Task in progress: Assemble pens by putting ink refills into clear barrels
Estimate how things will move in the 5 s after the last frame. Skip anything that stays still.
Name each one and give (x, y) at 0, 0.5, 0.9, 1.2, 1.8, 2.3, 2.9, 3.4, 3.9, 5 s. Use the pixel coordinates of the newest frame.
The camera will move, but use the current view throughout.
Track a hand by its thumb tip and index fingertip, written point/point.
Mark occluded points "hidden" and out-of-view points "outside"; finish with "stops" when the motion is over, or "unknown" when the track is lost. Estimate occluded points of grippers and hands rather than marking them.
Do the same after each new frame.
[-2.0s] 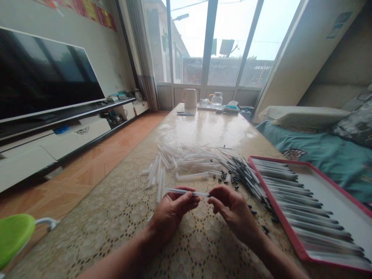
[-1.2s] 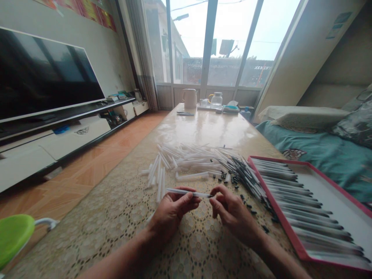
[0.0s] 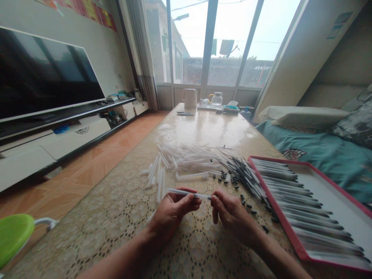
clear pen barrel: (189, 194) (191, 196) (192, 193) (206, 182) (206, 182) (209, 190) (204, 194) (202, 200) (204, 206) hidden
left hand: (194, 195)/(195, 193) (196, 198)/(197, 195) (195, 196)/(190, 191) (155, 179)/(162, 172) (157, 181)/(161, 174) (188, 190)/(189, 192) (188, 188)/(187, 194) (195, 197)/(194, 199) (199, 202)/(197, 204) (193, 191)/(194, 189)
right hand: (211, 197)/(213, 210) (212, 196)/(216, 216) (209, 202)/(207, 206) (216, 193)/(216, 200) (217, 193)/(216, 198) (229, 194)/(226, 194) (222, 197)/(219, 199) (211, 207)/(213, 212) (209, 209)/(210, 225) (282, 174)/(277, 175)

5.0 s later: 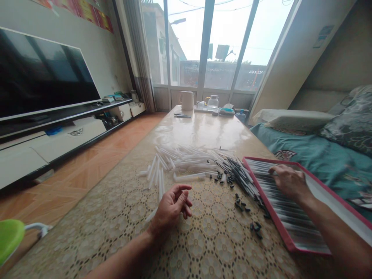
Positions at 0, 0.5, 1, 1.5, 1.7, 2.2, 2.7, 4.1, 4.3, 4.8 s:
clear pen barrel: (189, 177) (188, 177) (188, 183) (183, 190) (182, 189) (178, 186) (178, 186) (183, 189) stops
black ink refill: hidden hidden hidden hidden hidden (216, 183) (205, 193) hidden hidden hidden
left hand: (190, 190)/(191, 189) (193, 195)/(193, 195) (194, 194)/(193, 187) (186, 187)/(191, 190) (184, 186)/(189, 190) (182, 186)/(180, 186) (180, 185)/(178, 185) (187, 189)/(188, 188) stops
right hand: (274, 174)/(270, 174) (207, 175)/(202, 175) (205, 184)/(204, 186) (242, 184)/(243, 184) (244, 186)/(244, 186) (223, 189)/(225, 192) (215, 197)/(218, 201) (210, 192)/(211, 192) (207, 195)/(207, 194) (206, 195)/(207, 194)

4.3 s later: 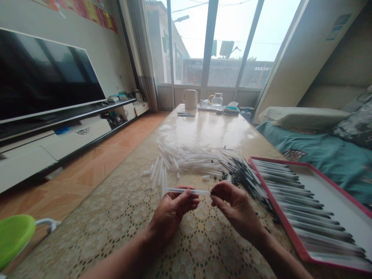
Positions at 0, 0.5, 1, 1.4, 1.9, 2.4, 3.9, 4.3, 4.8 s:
clear pen barrel: (188, 191) (188, 191) (188, 192) (188, 192) (190, 193) (189, 193) (203, 186) (210, 182) (212, 182)
left hand: (192, 191)/(193, 190) (192, 191)/(194, 191) (193, 193)/(195, 192) (193, 193)/(195, 192) (194, 193)/(196, 193) (194, 194)/(196, 193) (194, 199)/(192, 197) (185, 190)/(185, 178) (180, 185)/(181, 185)
right hand: (212, 197)/(212, 195) (211, 197)/(212, 196) (210, 196)/(211, 201) (210, 196)/(210, 202) (211, 196)/(213, 209) (211, 196)/(211, 207) (212, 197)/(211, 203) (217, 191)/(217, 198) (223, 189)/(220, 189)

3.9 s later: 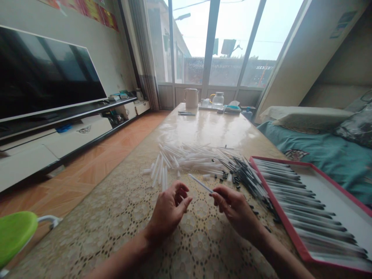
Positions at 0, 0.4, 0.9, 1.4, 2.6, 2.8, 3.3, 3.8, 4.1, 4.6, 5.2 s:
clear pen barrel: (203, 185) (210, 181) (213, 181) (205, 191) (204, 203) (206, 197) hidden hidden hidden hidden hidden
left hand: (194, 198)/(192, 195) (185, 189)/(185, 176) (180, 184)/(181, 184) (187, 186)/(185, 190) (197, 199)/(194, 203) (197, 194)/(194, 186) (196, 192)/(195, 187) (197, 193)/(196, 189) (197, 193)/(196, 191) (198, 195)/(198, 194) (194, 191)/(196, 188)
right hand: (212, 196)/(211, 202) (217, 190)/(217, 197) (223, 188)/(220, 188) (223, 198)/(221, 200) (212, 205)/(213, 220) (217, 198)/(219, 209) (291, 175)/(287, 173) (273, 174)/(271, 173) (226, 172)/(221, 174) (222, 175)/(220, 176) (208, 196)/(207, 198)

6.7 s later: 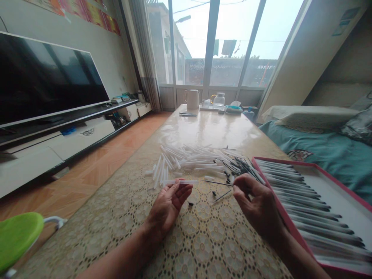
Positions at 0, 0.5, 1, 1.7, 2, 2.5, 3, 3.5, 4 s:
clear pen barrel: (180, 182) (181, 182) (190, 188) (185, 186) (189, 189) stops
black ink refill: (221, 184) (214, 185) (198, 190) hidden hidden hidden hidden hidden hidden
left hand: (181, 183)/(182, 181) (181, 183)/(182, 182) (191, 189)/(193, 187) (186, 188)/(186, 184) (191, 191)/(191, 187) (192, 191)/(192, 188) stops
right hand: (236, 189)/(235, 192) (233, 191)/(233, 195) (221, 192)/(218, 195) (218, 194)/(216, 196) (212, 195)/(212, 194) (211, 194)/(212, 193) (213, 194)/(211, 202) (211, 196)/(212, 203) (213, 193)/(214, 207)

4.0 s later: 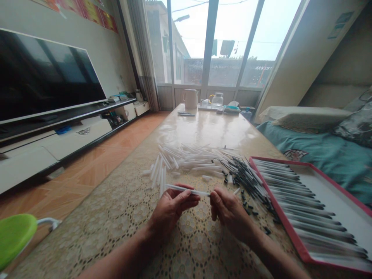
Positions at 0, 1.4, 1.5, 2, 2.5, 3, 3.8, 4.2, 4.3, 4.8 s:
clear pen barrel: (188, 191) (189, 193) (191, 192) (206, 180) (207, 181) (209, 186) (203, 191) (201, 198) (201, 199) (212, 189)
left hand: (191, 190)/(192, 189) (198, 198)/(199, 194) (195, 194)/(195, 187) (172, 188)/(181, 173) (169, 187)/(180, 181) (183, 184)/(183, 187) (190, 188)/(188, 194) (192, 190)/(190, 198) (192, 191)/(190, 199) (192, 190)/(190, 183)
right hand: (211, 193)/(212, 206) (205, 201)/(202, 203) (208, 199)/(204, 202) (215, 191)/(213, 195) (216, 191)/(214, 194) (225, 191)/(222, 190) (217, 197)/(214, 197) (210, 203)/(211, 209) (210, 203)/(212, 212) (219, 191)/(217, 199)

